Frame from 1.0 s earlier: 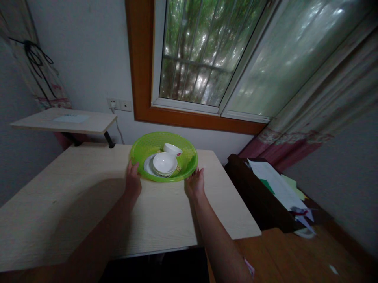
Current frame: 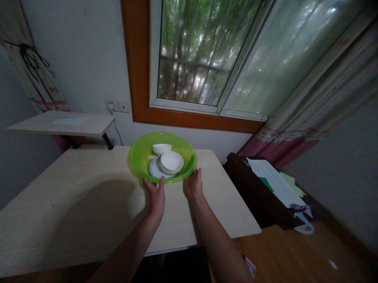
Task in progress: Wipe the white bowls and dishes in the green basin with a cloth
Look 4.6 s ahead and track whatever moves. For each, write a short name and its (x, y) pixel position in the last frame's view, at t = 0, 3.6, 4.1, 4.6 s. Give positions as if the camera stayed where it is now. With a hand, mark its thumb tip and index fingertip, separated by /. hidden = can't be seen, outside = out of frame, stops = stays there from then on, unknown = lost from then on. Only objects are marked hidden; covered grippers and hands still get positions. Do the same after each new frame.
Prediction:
left hand: (162, 176)/(144, 172) (148, 169)/(140, 163) unknown

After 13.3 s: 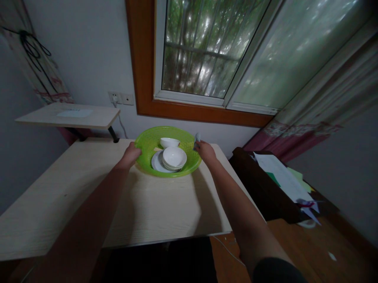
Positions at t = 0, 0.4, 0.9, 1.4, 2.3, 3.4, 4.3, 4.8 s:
small grey cloth: (197, 141) (194, 142) (192, 164) (191, 146) (190, 145) (195, 146) (197, 144) (197, 147)
right hand: (196, 148)/(194, 145) (197, 149)/(195, 148) (187, 162)/(196, 169) (188, 155)/(189, 154) (188, 154)/(187, 154) (202, 151)/(198, 149) (201, 143)/(202, 145) (198, 145)/(199, 143)

